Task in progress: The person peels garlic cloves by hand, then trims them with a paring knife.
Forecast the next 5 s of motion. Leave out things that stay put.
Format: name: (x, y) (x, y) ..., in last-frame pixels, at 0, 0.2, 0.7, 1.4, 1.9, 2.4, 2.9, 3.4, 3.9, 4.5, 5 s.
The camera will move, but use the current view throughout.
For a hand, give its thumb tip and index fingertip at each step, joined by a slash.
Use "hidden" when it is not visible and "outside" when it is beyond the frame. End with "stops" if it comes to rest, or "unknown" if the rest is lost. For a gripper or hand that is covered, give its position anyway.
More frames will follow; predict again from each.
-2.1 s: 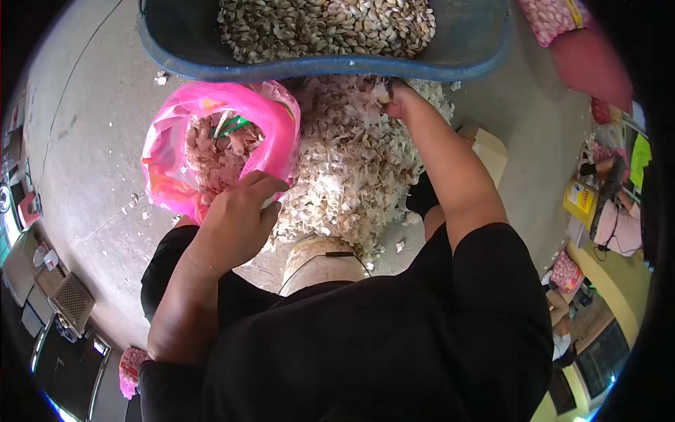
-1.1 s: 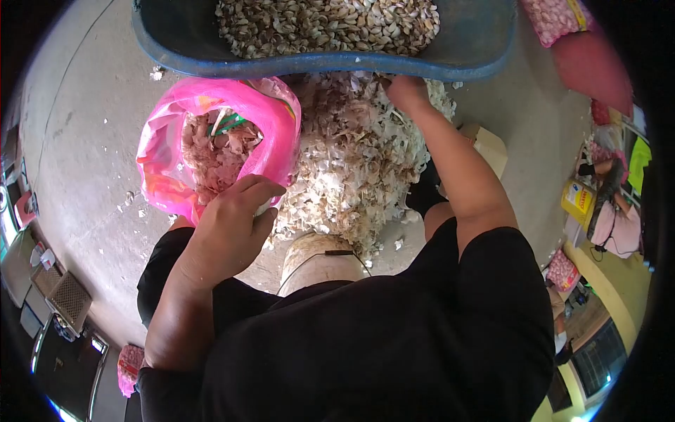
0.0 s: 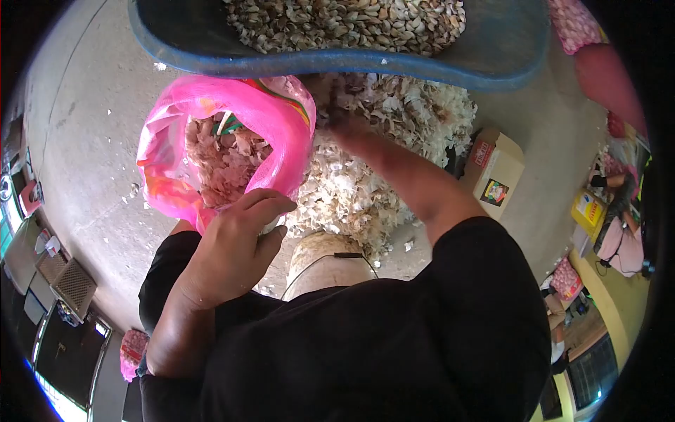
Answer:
white garlic bulb: (272, 225) (272, 222) (278, 219) (279, 219) (278, 219) (274, 213) (276, 214) (279, 216) (284, 214) (285, 216) (298, 223)
left hand: (276, 231)/(289, 206) (278, 227)/(292, 204) (288, 223)/(297, 201) (286, 225)/(296, 203) (285, 224)/(294, 201) (281, 220)/(290, 196) (285, 221)/(292, 198) (289, 222)/(298, 199) (290, 220)/(301, 198) (290, 222)/(304, 199) (304, 229)/(311, 207)
right hand: (334, 127)/(323, 119) (328, 122)/(326, 113) (345, 139)/(347, 138) (366, 123)/(364, 121) (357, 142)/(358, 127) (360, 104)/(360, 101) (355, 97)/(356, 85) (355, 122)/(352, 110) (389, 90)/(383, 79) (378, 135)/(382, 133) (403, 117)/(397, 112)

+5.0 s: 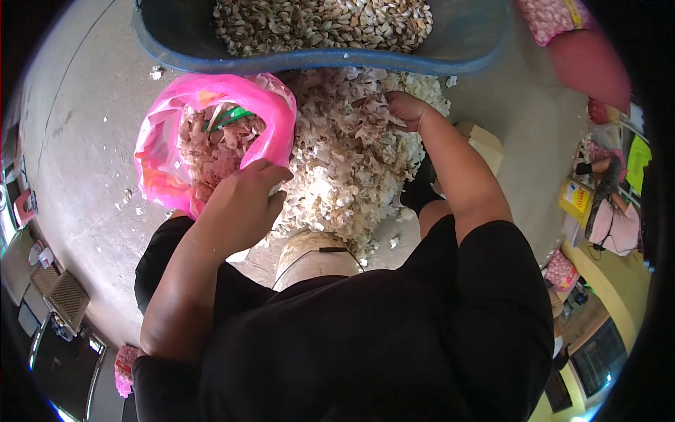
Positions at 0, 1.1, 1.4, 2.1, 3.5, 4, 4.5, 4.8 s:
white garlic bulb: (275, 190) (266, 189) (270, 189) (342, 202) (348, 143) (354, 149) (344, 143) (342, 159)
handful of papery garlic skins: (373, 116) (335, 129) (343, 125) (410, 177) hidden hidden hidden hidden
left hand: (280, 194)/(287, 177) (271, 193)/(279, 178) (274, 192)/(282, 176) (367, 229)/(345, 192) (337, 109)/(347, 117) (340, 120)/(361, 139) (325, 112)/(339, 148) (333, 116)/(362, 153)
right hand: (373, 109)/(368, 106) (336, 146)/(330, 142) (345, 130)/(351, 126) (408, 154)/(382, 155) (356, 136)/(363, 128) (364, 128)/(361, 134) (356, 136)/(364, 130) (323, 181)/(350, 146)

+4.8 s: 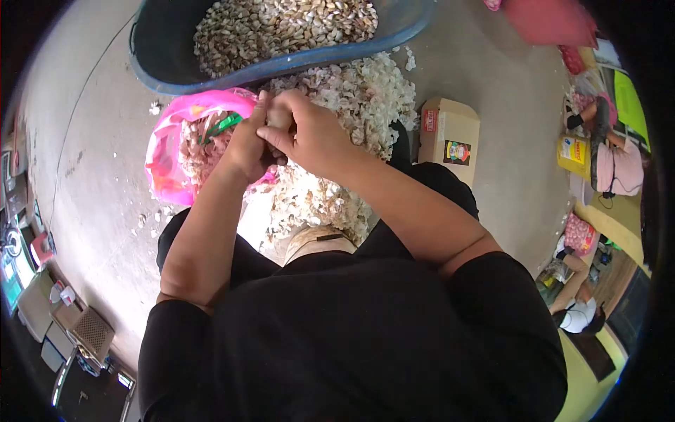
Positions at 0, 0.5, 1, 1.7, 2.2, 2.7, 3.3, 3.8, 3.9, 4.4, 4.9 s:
white garlic bulb: (278, 119) (286, 121) (281, 107) (283, 101) (284, 104) (277, 100) (279, 103) (282, 110) (288, 110) (290, 116) (283, 124)
left hand: (268, 95)/(294, 114) (274, 102)/(293, 106) (265, 97)/(286, 98) (277, 96)/(285, 91) (294, 108)/(288, 95) (281, 101)/(281, 92) (270, 97)/(277, 93) (268, 96)/(279, 100) (271, 95)/(282, 98) (271, 97)/(295, 106) (269, 98)/(289, 108)
right hand: (264, 133)/(281, 109) (291, 104)/(299, 104) (277, 102)/(279, 98) (293, 110)/(297, 98) (296, 115)/(304, 110) (296, 108)/(300, 102) (300, 106)/(305, 97) (289, 118)/(290, 102) (283, 118)/(292, 99) (275, 126)/(293, 110) (290, 90)/(296, 107)

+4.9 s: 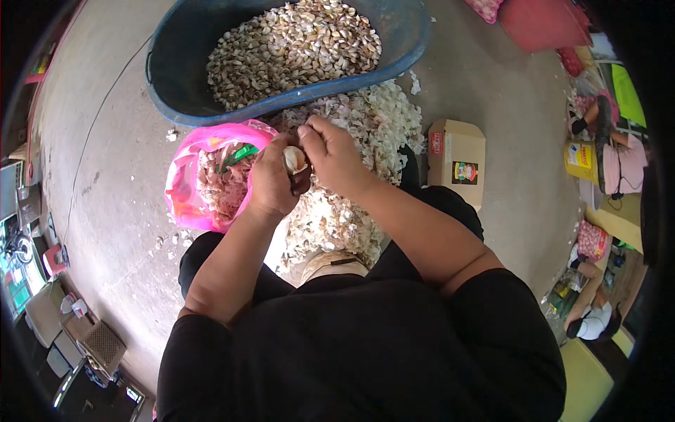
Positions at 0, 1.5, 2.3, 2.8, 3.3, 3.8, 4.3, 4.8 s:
white garlic bulb: (295, 159) (296, 139) (304, 145) (306, 151) (274, 137) (288, 130) (286, 135) (292, 144)
left hand: (282, 135)/(300, 144) (290, 136)/(295, 137) (298, 143)/(297, 144) (299, 141)/(299, 145) (264, 127)/(272, 122) (277, 127)/(288, 120) (278, 130)/(284, 126) (277, 127)/(298, 139)
right hand: (301, 128)/(306, 143) (302, 145)/(302, 136) (305, 148)/(307, 140) (314, 126)/(302, 135) (292, 119)/(291, 121) (293, 144)/(297, 128) (298, 144)/(296, 131) (300, 155)/(291, 135)

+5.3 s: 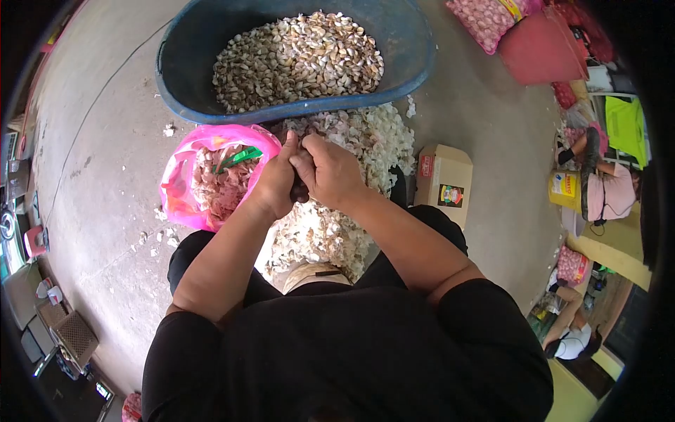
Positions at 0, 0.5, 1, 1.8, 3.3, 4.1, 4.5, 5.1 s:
white garlic bulb: (302, 158) hidden hidden (295, 143) (307, 151) (315, 153) (313, 164) (303, 151)
left hand: (296, 138)/(317, 153) (292, 144)/(308, 145) (296, 145)/(314, 150) (297, 134)/(301, 132) (307, 147)/(310, 144) (309, 142)/(309, 151) (305, 142)/(318, 165) (295, 136)/(310, 148)
right hand: (293, 159)/(310, 150) (302, 144)/(308, 147) (298, 148)/(307, 153) (307, 146)/(317, 158) (324, 138)/(331, 152) (311, 161)/(319, 171) (317, 165)/(320, 181) (328, 128)/(332, 148)

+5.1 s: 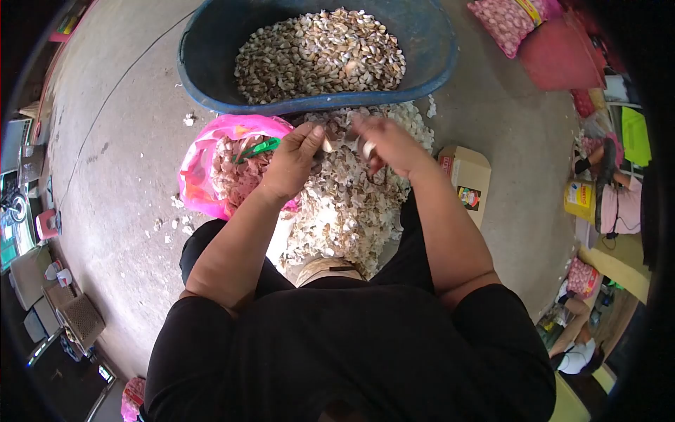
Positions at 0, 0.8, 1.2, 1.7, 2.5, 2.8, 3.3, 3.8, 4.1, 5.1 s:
white garlic bulb: (326, 143) hidden hidden (324, 158) (341, 143) (339, 145) (340, 148) (334, 142) (323, 135) (331, 141)
left hand: (319, 128)/(333, 141) (334, 153)/(323, 154) (332, 146)/(328, 154) (318, 145)/(317, 157) (333, 158)/(328, 137) (339, 153)/(331, 139) (342, 164)/(340, 146) (337, 144)/(345, 148) (325, 136)/(332, 130) (333, 148)/(333, 134)
right hand: (352, 122)/(354, 142) (344, 177)/(351, 177) (343, 170)/(352, 173) (329, 156)/(323, 166) (346, 147)/(335, 138) (341, 144)/(338, 142) (336, 148)/(347, 150) (341, 144)/(348, 148) (347, 148)/(347, 151) (337, 141)/(341, 135)

